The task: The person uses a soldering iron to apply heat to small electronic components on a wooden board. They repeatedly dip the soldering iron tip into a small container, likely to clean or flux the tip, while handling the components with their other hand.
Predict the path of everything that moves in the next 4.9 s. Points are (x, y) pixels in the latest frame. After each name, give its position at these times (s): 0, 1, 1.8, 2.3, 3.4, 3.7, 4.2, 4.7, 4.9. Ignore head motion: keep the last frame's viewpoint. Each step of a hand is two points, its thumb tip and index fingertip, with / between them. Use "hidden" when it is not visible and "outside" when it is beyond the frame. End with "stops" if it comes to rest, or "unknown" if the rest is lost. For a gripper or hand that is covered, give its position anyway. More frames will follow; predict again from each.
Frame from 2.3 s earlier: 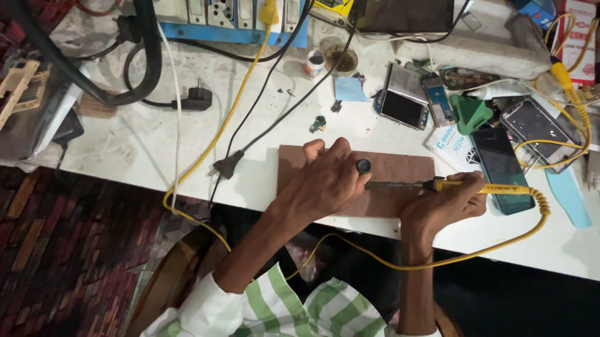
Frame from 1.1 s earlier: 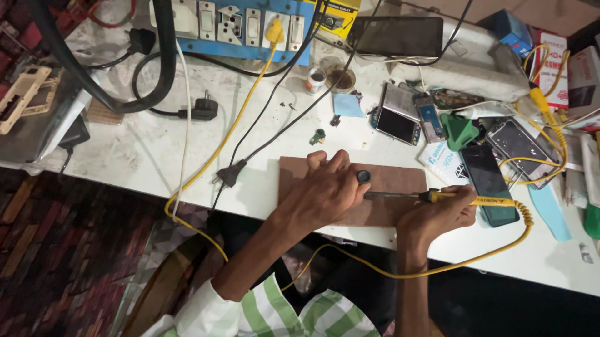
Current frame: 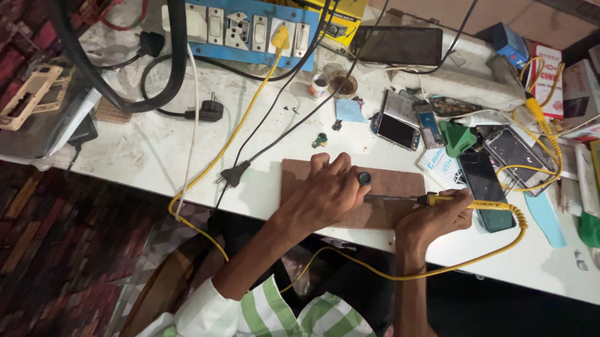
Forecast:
yellow soldering iron: (439, 200) (438, 201) (439, 203) (438, 202) (429, 191) (423, 192) (425, 193) (423, 192) (416, 200)
right hand: (461, 195)/(441, 205) (466, 196)/(443, 207) (469, 195)/(444, 208) (469, 195)/(443, 207) (420, 172)/(404, 188) (415, 174)/(405, 188) (415, 176)/(407, 193) (398, 180)/(403, 182) (395, 193)/(400, 193)

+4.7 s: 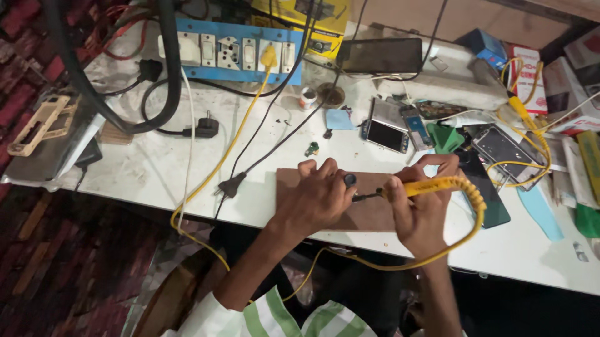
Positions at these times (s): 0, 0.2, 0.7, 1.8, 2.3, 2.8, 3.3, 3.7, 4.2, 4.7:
yellow soldering iron: (411, 189) (406, 198) (398, 193) (421, 213) (415, 229) (455, 203) (402, 122) (408, 122) (406, 130) (412, 131)
black and green screwdriver: (350, 181) (350, 181) (352, 184) (346, 185) (340, 178) (333, 205) (332, 188) (331, 186) (328, 179) (326, 161)
left hand: (352, 188)/(346, 187) (353, 189)/(348, 187) (355, 191)/(346, 188) (348, 185)/(340, 187) (342, 185)/(339, 186) (340, 196)/(337, 199) (316, 204)/(336, 189) (319, 212)/(335, 199) (311, 202)/(332, 188) (358, 210)/(358, 176)
right hand: (386, 180)/(392, 182) (385, 193)/(391, 193) (374, 183)/(384, 185) (413, 203)/(406, 206) (405, 213)/(399, 217) (463, 209)/(463, 199) (398, 125)/(395, 111) (406, 125)/(404, 114) (405, 128)/(404, 119) (409, 128)/(408, 119)

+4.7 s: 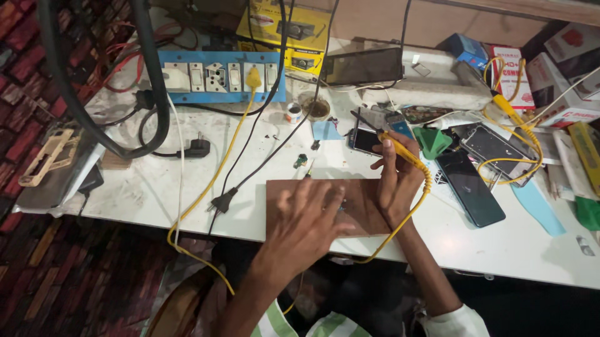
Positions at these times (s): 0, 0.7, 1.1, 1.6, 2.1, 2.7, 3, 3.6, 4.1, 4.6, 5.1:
black and green screwdriver: (307, 178) (265, 173) (265, 173) (265, 173) (265, 173) (270, 173) (269, 183) (299, 226) (299, 224) (293, 213) (285, 192)
small blue circuit board: (342, 204) (342, 204) (342, 204) (336, 210) (330, 212) (335, 213) (335, 213) (335, 213) (335, 213) (328, 208) (329, 210)
left hand: (345, 225)/(342, 191) (328, 238)/(338, 225) (329, 216)/(339, 187) (330, 221)/(326, 203) (329, 221)/(323, 202) (250, 186)/(259, 164) (262, 196)/(262, 182) (283, 241)/(299, 221) (288, 241)/(302, 220) (280, 226)/(289, 209) (292, 191)/(294, 185)

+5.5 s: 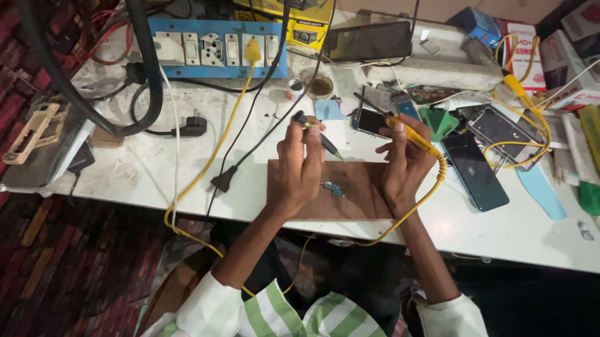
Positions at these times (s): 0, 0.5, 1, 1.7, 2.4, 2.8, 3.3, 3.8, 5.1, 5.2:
yellow soldering iron: (402, 128) (399, 120) (370, 103) (366, 107) (366, 105) (367, 107) (395, 101) (446, 204) (438, 192) (434, 190)
black and green screwdriver: (315, 134) (311, 141) (312, 154) (338, 161) (338, 167) (338, 165) (337, 161) (334, 156) (334, 164) (340, 168)
left hand: (317, 130)/(320, 127) (319, 151)/(323, 143) (321, 160)/(321, 161) (342, 167)/(335, 169) (341, 172)/(335, 171) (344, 171)/(337, 161) (342, 168)/(333, 172) (338, 165)/(333, 167) (343, 175)/(338, 175) (346, 178)/(341, 176)
right hand: (401, 127)/(399, 117) (394, 119)/(391, 111) (365, 106)/(362, 98) (359, 108)/(359, 100) (359, 107)/(357, 99) (360, 109)/(357, 99) (391, 103)/(387, 93) (481, 191)/(455, 198) (473, 189)/(448, 189) (465, 184)/(443, 185)

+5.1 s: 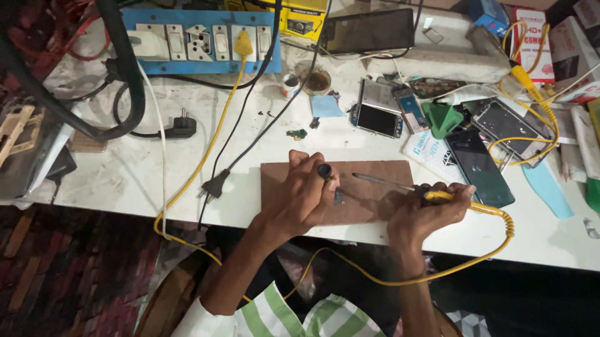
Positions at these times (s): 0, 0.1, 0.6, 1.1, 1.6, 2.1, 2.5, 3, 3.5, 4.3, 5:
yellow soldering iron: (437, 197) (433, 195) (435, 201) (435, 198) (436, 197) (428, 201) (425, 202) (423, 200) stops
black and green screwdriver: (325, 172) (332, 176) (315, 178) (308, 165) (311, 168) (318, 170) (323, 176) stops
left hand: (335, 184)/(330, 184) (338, 187)/(333, 185) (326, 184)/(325, 184) (308, 163)/(311, 161) (320, 176)/(319, 179) (318, 183)/(319, 180) (327, 175)/(324, 179) (328, 175)/(321, 178) (329, 178)/(330, 169) stops
right hand: (475, 194)/(447, 192) (467, 190)/(442, 189) (467, 197)/(444, 198) (473, 192)/(448, 195) (476, 193)/(451, 193) (462, 190)/(440, 194) (457, 189)/(438, 194) stops

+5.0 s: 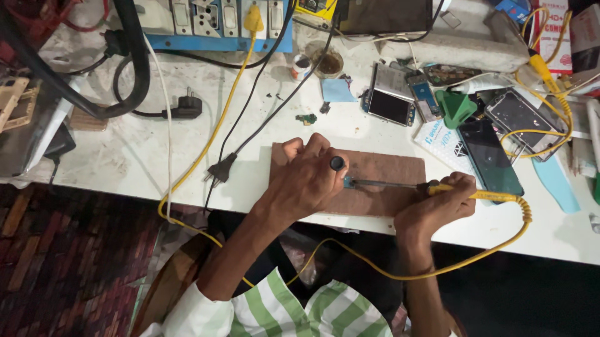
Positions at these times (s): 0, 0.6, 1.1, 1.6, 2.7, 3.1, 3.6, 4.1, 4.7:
yellow soldering iron: (440, 189) (438, 188) (438, 187) (437, 188) (437, 177) (431, 183) (429, 173) (429, 190) (452, 124)
left hand: (342, 168)/(351, 156) (345, 170)/(353, 160) (346, 169)/(349, 159) (346, 170)/(346, 162) (342, 171)/(347, 163) (341, 170)/(345, 163) (342, 176)/(339, 174) (339, 168)/(335, 168) (338, 163)/(331, 165)
right hand: (473, 179)/(453, 185) (471, 175)/(449, 186) (470, 177)/(450, 186) (472, 175)/(447, 184) (434, 163)/(417, 167) (421, 168)/(419, 174) (415, 160)/(418, 163) (421, 178)/(421, 174) (447, 118)/(451, 112)

